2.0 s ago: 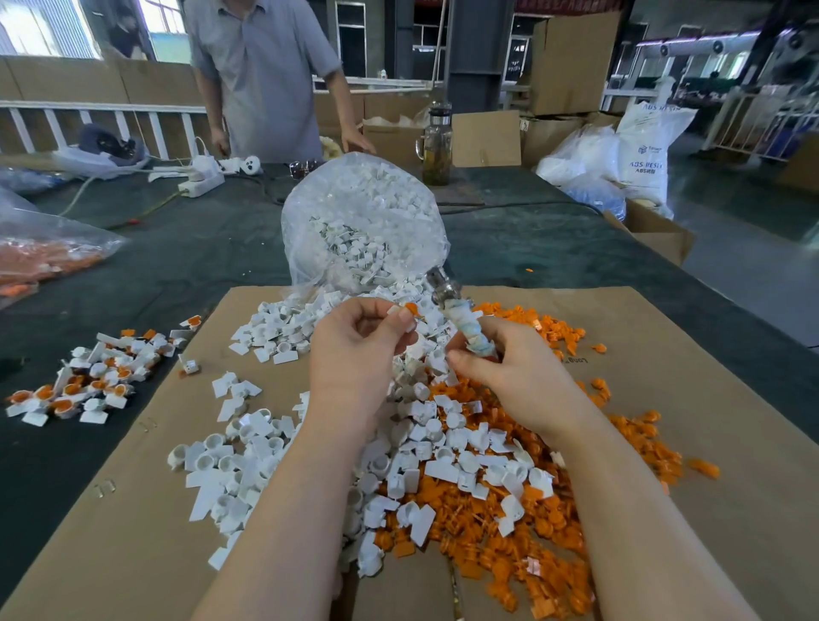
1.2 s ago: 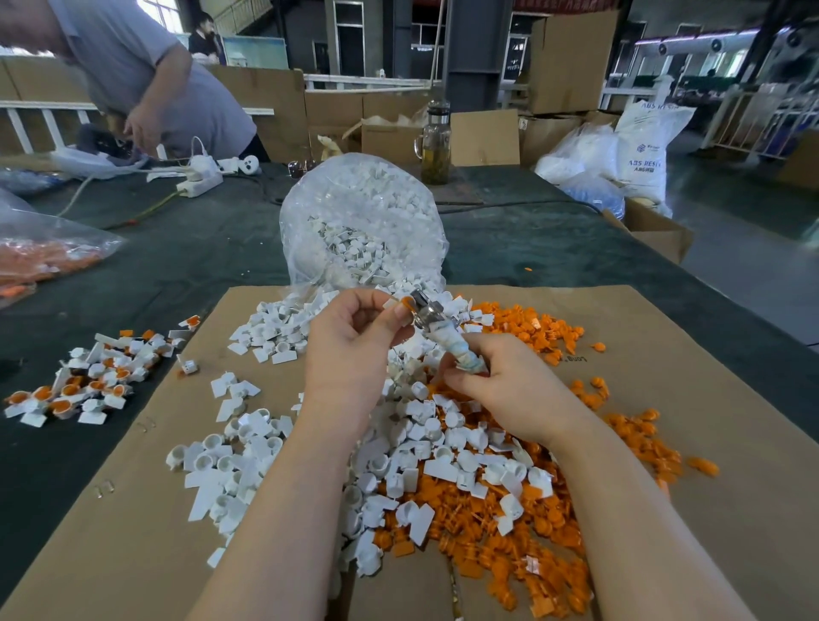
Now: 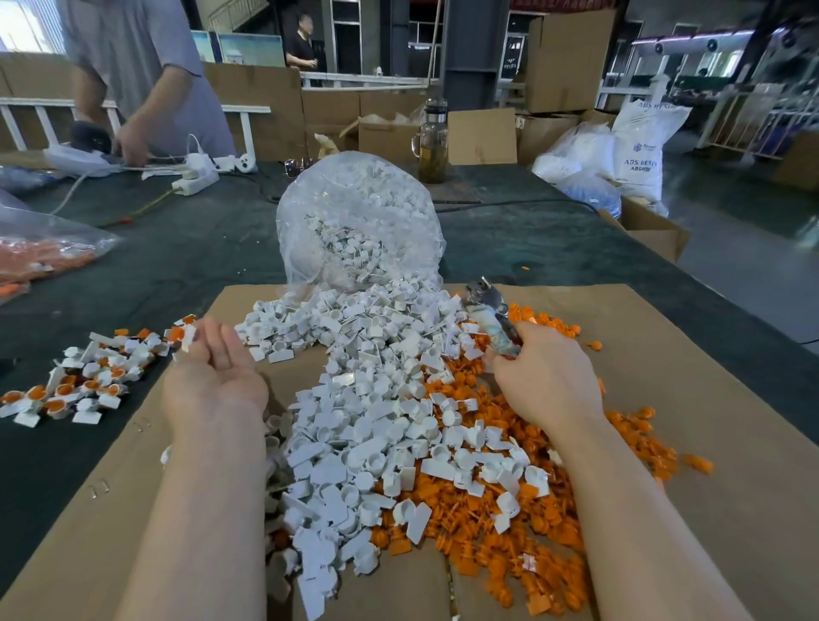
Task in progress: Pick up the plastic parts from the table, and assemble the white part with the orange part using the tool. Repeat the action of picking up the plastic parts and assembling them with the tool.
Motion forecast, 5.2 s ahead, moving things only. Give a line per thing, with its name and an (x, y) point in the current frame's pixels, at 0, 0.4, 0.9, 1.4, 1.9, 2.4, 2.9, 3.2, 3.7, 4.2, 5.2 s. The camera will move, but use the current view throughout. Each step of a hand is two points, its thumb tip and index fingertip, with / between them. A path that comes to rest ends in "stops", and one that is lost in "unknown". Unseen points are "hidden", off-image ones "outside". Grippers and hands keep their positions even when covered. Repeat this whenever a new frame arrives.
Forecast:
metal pliers with taped handle: (491, 316) (477, 336) (462, 349) (459, 344) (472, 306) (471, 287) (462, 290) (466, 287) (464, 289) (456, 292) (449, 322)
white plastic cap: hidden hidden hidden (372, 333) (399, 322) (407, 323) (419, 322) (427, 318) (432, 319) (428, 319) (401, 309)
orange plastic insert: hidden hidden hidden hidden hidden (444, 322) (438, 318) (442, 315) (446, 318) (442, 318) (413, 308)
left hand: (191, 346)/(194, 335) (301, 314)/(293, 312) (373, 359)/(366, 345) (377, 337)/(383, 313) (394, 325)/(402, 310) (417, 327)/(418, 295) (434, 328)/(417, 312) (441, 326)/(426, 316) (444, 321)/(434, 316) (446, 317)/(433, 318) (408, 307)/(404, 305)
right hand: (492, 347)/(505, 357) (483, 363)/(497, 370) (464, 377)/(481, 366) (467, 370)/(473, 363) (465, 336)/(472, 342) (448, 321)/(452, 319) (442, 319)/(459, 323) (446, 316)/(461, 320) (446, 322)/(461, 322) (445, 329)/(448, 323) (436, 363)/(442, 353)

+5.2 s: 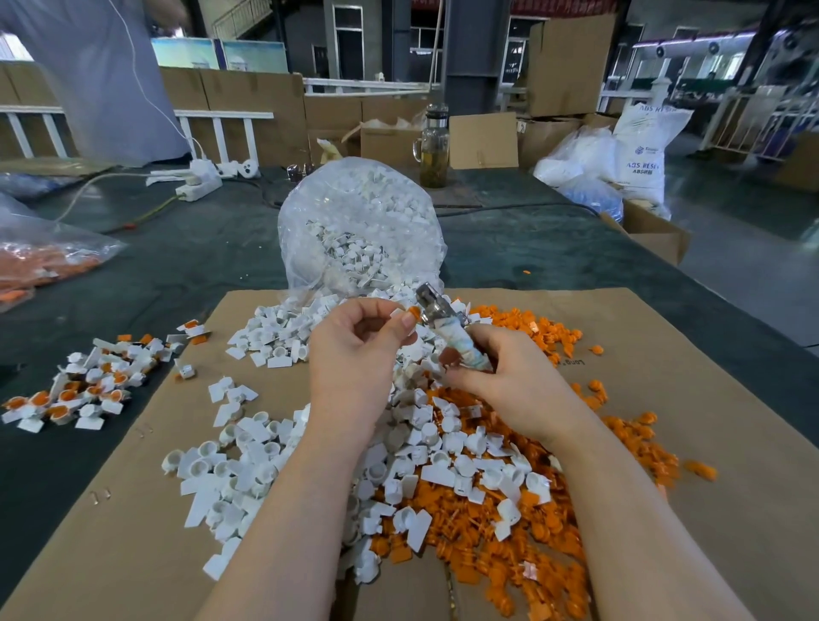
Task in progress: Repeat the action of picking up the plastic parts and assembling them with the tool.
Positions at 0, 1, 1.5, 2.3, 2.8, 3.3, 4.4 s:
metal pliers with taped handle: (449, 327) (438, 330) (456, 325) (470, 327) (471, 328) (473, 330) (491, 342)
white cap with orange insert: (186, 373) (186, 373) (187, 368) (188, 363) (192, 367) (157, 373) (149, 375)
white plastic cap: (401, 314) (385, 299) (173, 343) hidden hidden hidden hidden
orange plastic insert: (413, 312) (395, 301) (159, 346) hidden hidden hidden hidden
left hand: (408, 312)/(404, 309) (388, 307)/(387, 304) (177, 365)/(180, 342) (234, 379)/(209, 379) (267, 387)/(246, 371) (257, 360)/(198, 346) (357, 342)/(364, 334)
right hand: (437, 368)/(442, 357) (443, 368)/(441, 366) (463, 360)/(469, 363) (481, 361)/(491, 368) (483, 361)/(493, 368) (484, 362)/(496, 369) (499, 375)/(518, 365)

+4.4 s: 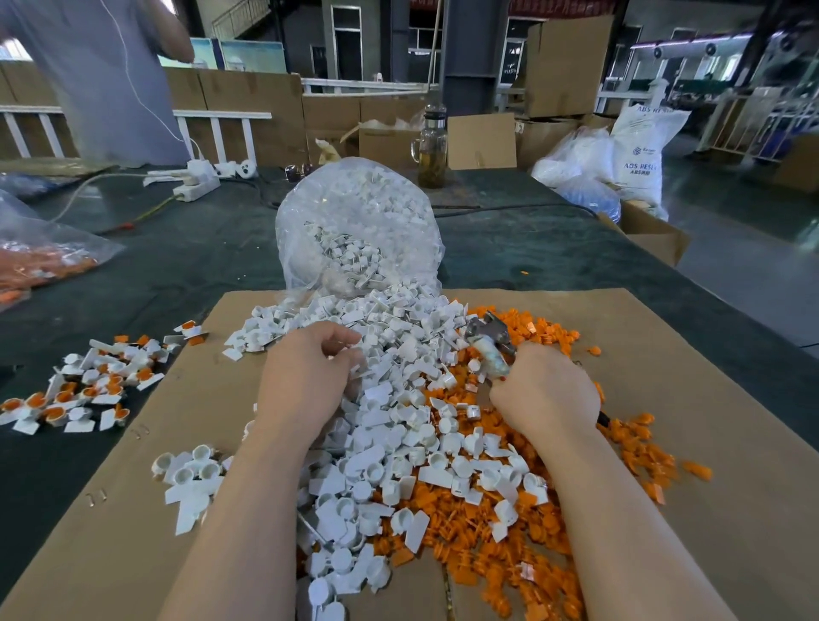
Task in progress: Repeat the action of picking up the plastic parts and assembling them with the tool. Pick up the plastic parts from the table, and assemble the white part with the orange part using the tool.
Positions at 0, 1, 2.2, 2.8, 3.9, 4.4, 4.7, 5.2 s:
metal pliers with taped handle: (489, 343) (463, 295) (469, 292) (475, 294) (458, 315) (445, 333) (443, 334) (463, 324)
white plastic cap: (353, 346) (419, 332) (424, 321) (431, 322) (406, 313) (398, 307) (395, 307) (272, 307)
orange plastic insert: hidden (440, 329) (439, 319) (445, 319) (420, 312) (411, 307) (408, 307) (263, 302)
left hand: (355, 344)/(361, 336) (425, 338)/(430, 325) (432, 331)/(429, 331) (441, 333)/(433, 330) (415, 315)/(408, 319) (409, 309)/(404, 311) (406, 310)/(404, 312) (274, 307)/(278, 305)
right hand: (497, 377)/(515, 367) (438, 328)/(448, 316) (442, 317)/(459, 323) (446, 318)/(461, 323) (439, 356)/(441, 349) (433, 371)/(431, 372) (438, 374)/(432, 377) (461, 350)/(475, 363)

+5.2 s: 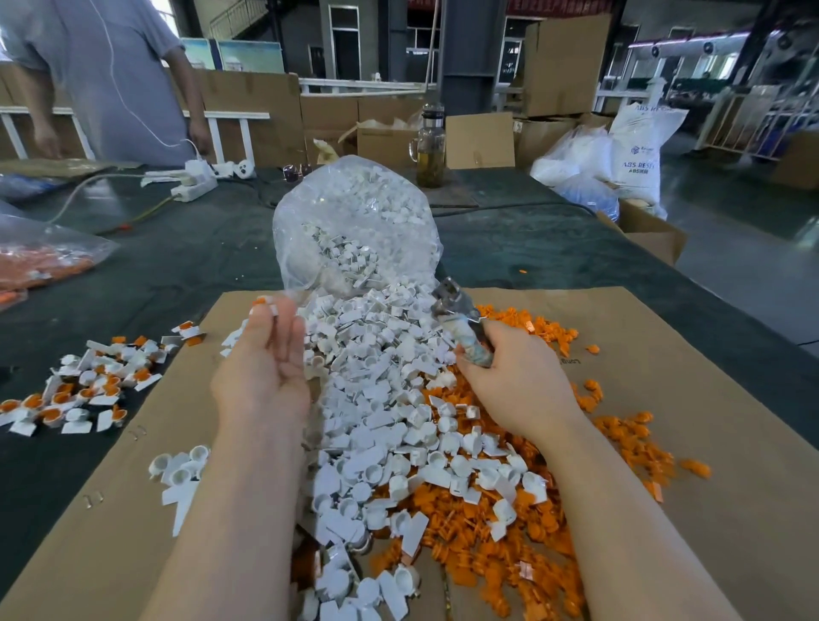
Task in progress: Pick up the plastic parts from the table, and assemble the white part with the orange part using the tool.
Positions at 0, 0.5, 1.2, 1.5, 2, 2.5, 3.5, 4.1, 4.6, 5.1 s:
metal pliers with taped handle: (461, 323) (488, 339) (452, 352) (462, 343) (481, 301) (483, 287) (471, 291) (456, 298) (463, 308) (444, 332)
white plastic cap: (269, 306) (170, 341) hidden hidden hidden hidden hidden hidden hidden hidden
white plastic cap: hidden hidden hidden (365, 342) (392, 318) (413, 327) (432, 322) (427, 324) (403, 310) (395, 307)
orange plastic insert: hidden hidden hidden hidden hidden (447, 318) (444, 322) (439, 324) (417, 311) (411, 307)
left hand: (271, 306)/(275, 305) (186, 347)/(186, 331) (382, 367)/(373, 359) (373, 341)/(362, 336) (399, 321)/(399, 301) (421, 331)/(411, 322) (441, 322)/(435, 317) (439, 325)/(430, 318) (412, 313)/(406, 309) (409, 310)/(401, 307)
right hand: (459, 349)/(473, 361) (481, 361)/(503, 375) (456, 377)/(462, 373) (464, 364)/(474, 369) (456, 330)/(465, 327) (452, 317)/(461, 312) (444, 322)/(454, 317) (445, 337)/(444, 313) (448, 348)/(442, 331) (431, 374)/(431, 365)

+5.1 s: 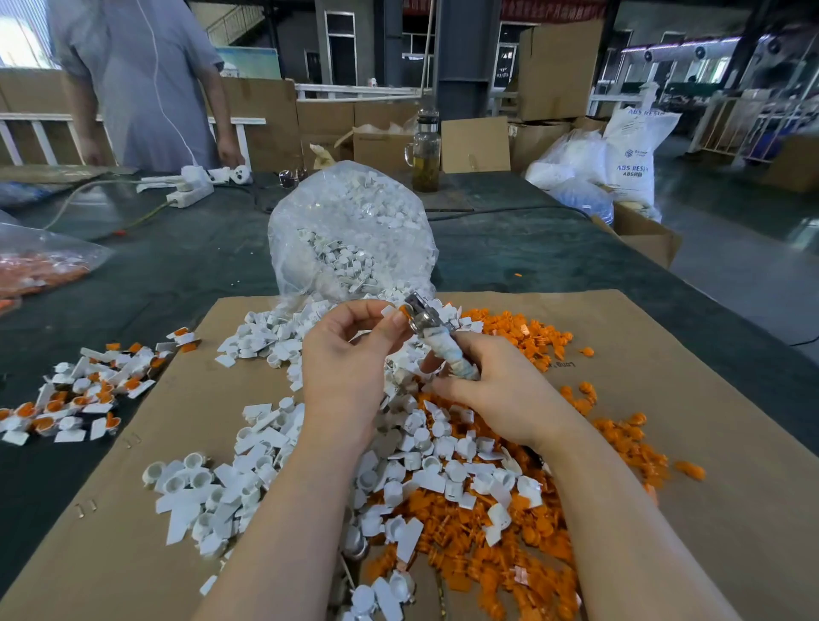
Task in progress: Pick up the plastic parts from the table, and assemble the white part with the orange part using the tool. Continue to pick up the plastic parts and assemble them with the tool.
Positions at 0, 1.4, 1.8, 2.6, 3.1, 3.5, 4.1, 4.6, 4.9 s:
metal pliers with taped handle: (438, 335) (461, 328) (469, 349) (462, 351) (464, 326) (465, 323) (467, 310) (461, 303) (457, 303)
left hand: (403, 315)/(395, 312) (200, 361)/(202, 343) (334, 360)/(289, 364) (317, 381)/(313, 387) (326, 371)/(319, 368) (340, 368)/(333, 357) (354, 321)/(359, 330) (398, 330)/(398, 319) (410, 337)/(413, 327)
right hand: (426, 378)/(426, 369) (465, 355)/(478, 365) (470, 376)/(485, 379) (460, 373)/(477, 371) (448, 351)/(476, 358) (451, 350)/(466, 342) (447, 341)/(458, 331) (438, 336)/(439, 318) (433, 335)/(440, 319)

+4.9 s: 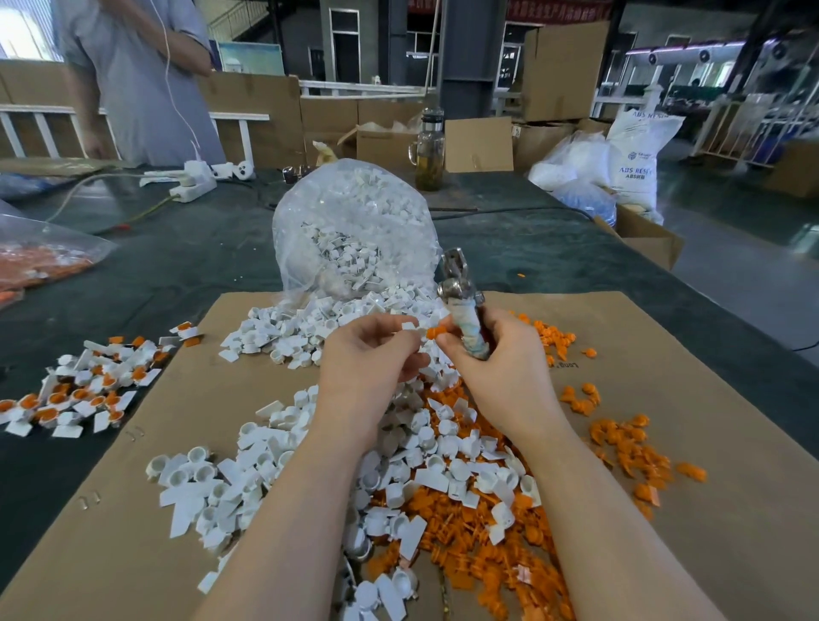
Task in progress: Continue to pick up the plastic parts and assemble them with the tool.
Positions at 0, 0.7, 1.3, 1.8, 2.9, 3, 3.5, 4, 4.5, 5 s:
metal pliers with taped handle: (462, 302) (466, 300) (453, 305) (456, 325) (438, 338) (437, 337) (470, 326) (485, 343) (465, 352) (487, 313)
white plastic cap: (412, 327) (436, 325) (425, 327) (396, 312) (391, 310) (391, 309) (217, 335) hidden hidden hidden
orange plastic insert: (435, 332) (448, 326) (438, 327) (412, 311) (404, 309) (403, 308) (205, 334) hidden hidden hidden
white plastic cap: hidden hidden hidden hidden hidden hidden hidden hidden (351, 365) (349, 319)
left hand: (414, 336)/(418, 325) (446, 329)/(438, 324) (439, 323)/(430, 326) (407, 313)/(403, 310) (401, 314)/(400, 311) (401, 313)/(398, 310) (220, 341)/(221, 333) (282, 327)/(276, 318) (357, 368)/(346, 374) (368, 324)/(363, 314)
right hand: (437, 334)/(445, 318) (444, 328)/(456, 321) (444, 345)/(442, 326) (439, 369)/(440, 356) (429, 372)/(434, 376) (432, 373)/(436, 377) (470, 354)/(482, 365) (489, 371)/(501, 369) (472, 376)/(481, 374) (462, 336)/(482, 341)

